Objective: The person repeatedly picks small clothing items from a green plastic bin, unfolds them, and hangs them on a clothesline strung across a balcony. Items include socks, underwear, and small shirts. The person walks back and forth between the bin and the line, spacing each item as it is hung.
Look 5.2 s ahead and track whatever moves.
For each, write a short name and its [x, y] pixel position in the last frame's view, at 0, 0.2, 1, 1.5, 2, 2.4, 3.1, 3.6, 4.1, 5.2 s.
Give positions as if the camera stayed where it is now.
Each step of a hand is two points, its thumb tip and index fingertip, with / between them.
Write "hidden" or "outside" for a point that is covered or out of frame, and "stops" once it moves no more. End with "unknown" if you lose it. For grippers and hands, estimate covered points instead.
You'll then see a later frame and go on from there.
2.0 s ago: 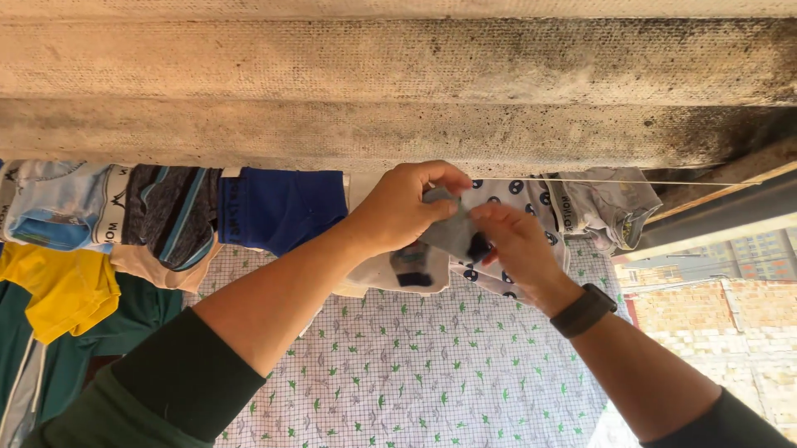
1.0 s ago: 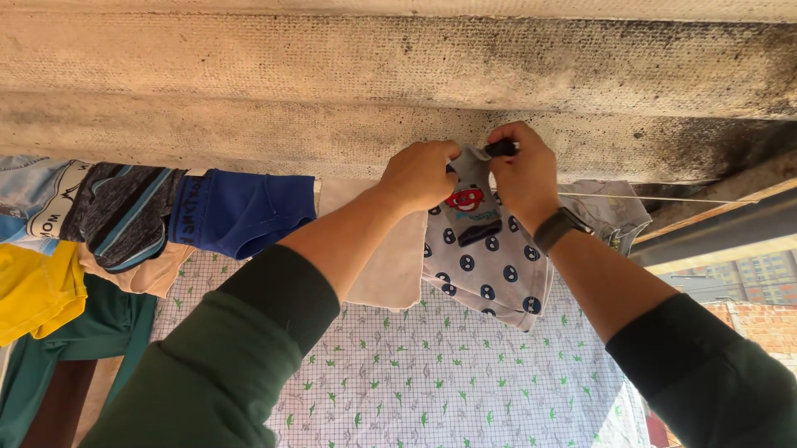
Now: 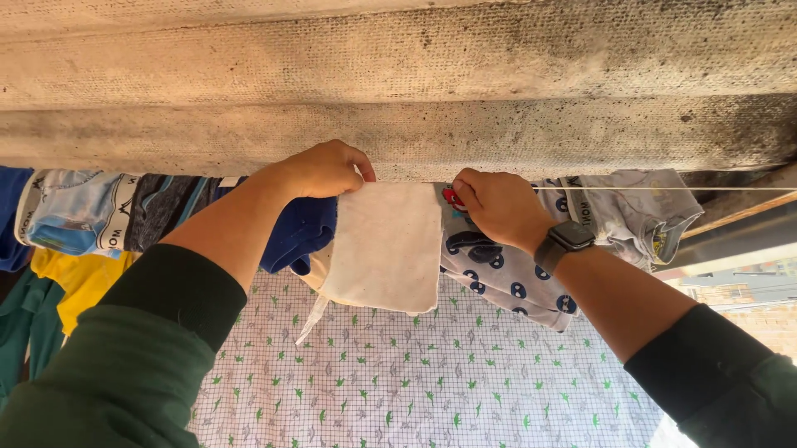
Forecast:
gray sock with red cartoon print: [461, 220] [462, 219] [463, 230] [448, 237] hidden hidden hidden hidden hidden hidden
left hand: [352, 188]/[370, 184] [352, 189]/[368, 183] [344, 194]/[363, 188] [163, 222]/[176, 224] outside outside unknown
right hand: [458, 183]/[463, 194] [462, 186]/[466, 194] [465, 212]/[462, 198] [428, 265]/[440, 274] outside outside outside outside outside outside

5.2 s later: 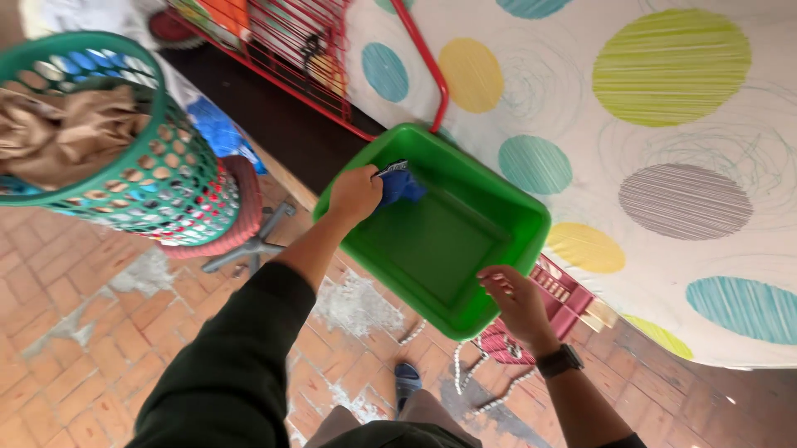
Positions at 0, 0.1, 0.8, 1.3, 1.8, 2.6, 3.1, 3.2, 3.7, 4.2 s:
blue boxer briefs: [397, 185] [391, 196] [335, 393] outside outside outside outside outside outside hidden
left hand: [374, 177]/[376, 183] [367, 189]/[377, 188] [283, 382]/[301, 371] outside outside outside outside outside outside unknown
right hand: [489, 280]/[480, 272] [483, 274]/[475, 268] [367, 384]/[362, 376] outside outside outside outside outside outside unknown

